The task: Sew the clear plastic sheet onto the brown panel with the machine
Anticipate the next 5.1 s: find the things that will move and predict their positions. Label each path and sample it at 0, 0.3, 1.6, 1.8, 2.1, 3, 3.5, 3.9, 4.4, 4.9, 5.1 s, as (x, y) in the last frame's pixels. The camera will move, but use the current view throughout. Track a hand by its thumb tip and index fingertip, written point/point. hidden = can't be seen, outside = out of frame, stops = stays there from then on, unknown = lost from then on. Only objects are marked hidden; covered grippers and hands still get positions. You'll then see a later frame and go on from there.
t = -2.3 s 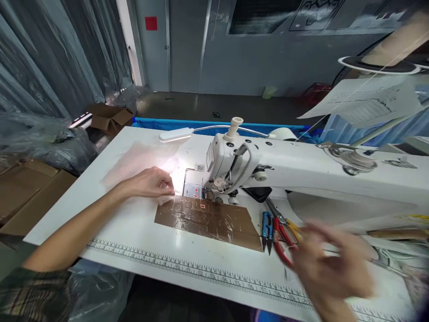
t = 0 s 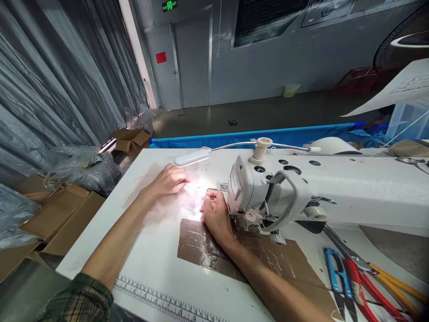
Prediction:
sheer translucent pale pink sheet: (189, 196) (191, 194) (208, 218) (207, 230) (204, 235) (199, 231) (208, 263) (208, 255) (208, 247) (207, 246) (207, 241)
blue thread snips: (339, 281) (339, 281) (339, 281) (330, 288) (326, 287) (221, 230) (242, 279) (244, 308) (237, 281) (240, 282) (300, 290)
left hand: (185, 180)/(187, 184) (185, 178)/(185, 181) (204, 238)/(205, 240) (203, 248)/(206, 253) (199, 248)/(204, 252) (188, 237)/(194, 242) outside (220, 276)/(224, 260) (219, 281)/(221, 245) (201, 299)/(211, 244) (154, 240)/(169, 214)
right hand: (205, 197)/(205, 197) (207, 196)/(207, 195) (350, 279)/(314, 269) (347, 270)/(326, 277) (351, 281)/(306, 261) (216, 224)/(223, 247) (222, 276)/(245, 303) (223, 300)/(225, 317) (240, 276)/(235, 295) (243, 282)/(247, 302) (278, 280)/(282, 279)

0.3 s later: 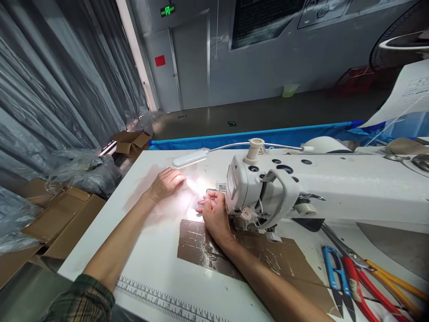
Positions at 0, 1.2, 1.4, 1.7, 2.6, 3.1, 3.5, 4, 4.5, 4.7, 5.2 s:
sheer translucent pale pink sheet: (190, 195) (207, 218) (206, 230) (203, 235) (198, 232) (207, 262) (207, 254) (207, 247) (205, 245) (205, 240) (210, 233)
blue thread snips: (337, 279) (337, 279) (328, 286) (325, 285) (219, 230) (240, 278) (242, 306) (235, 280) (238, 281) (297, 288) (307, 275)
left hand: (184, 179)/(184, 182) (203, 238)/(204, 240) (202, 248)/(205, 253) (198, 248)/(203, 252) (187, 238)/(194, 242) outside (218, 274)/(222, 259) (217, 280)/(220, 245) (200, 298)/(210, 243) (154, 240)/(168, 214) (203, 221)/(211, 225)
right hand: (206, 197)/(206, 196) (347, 276)/(313, 268) (344, 268)/(324, 275) (348, 278)/(304, 259) (215, 224)/(222, 247) (220, 274)/(244, 301) (222, 299)/(224, 315) (238, 274)/(234, 294) (241, 280)/(246, 300) (275, 277)/(280, 277) (216, 256)/(208, 248)

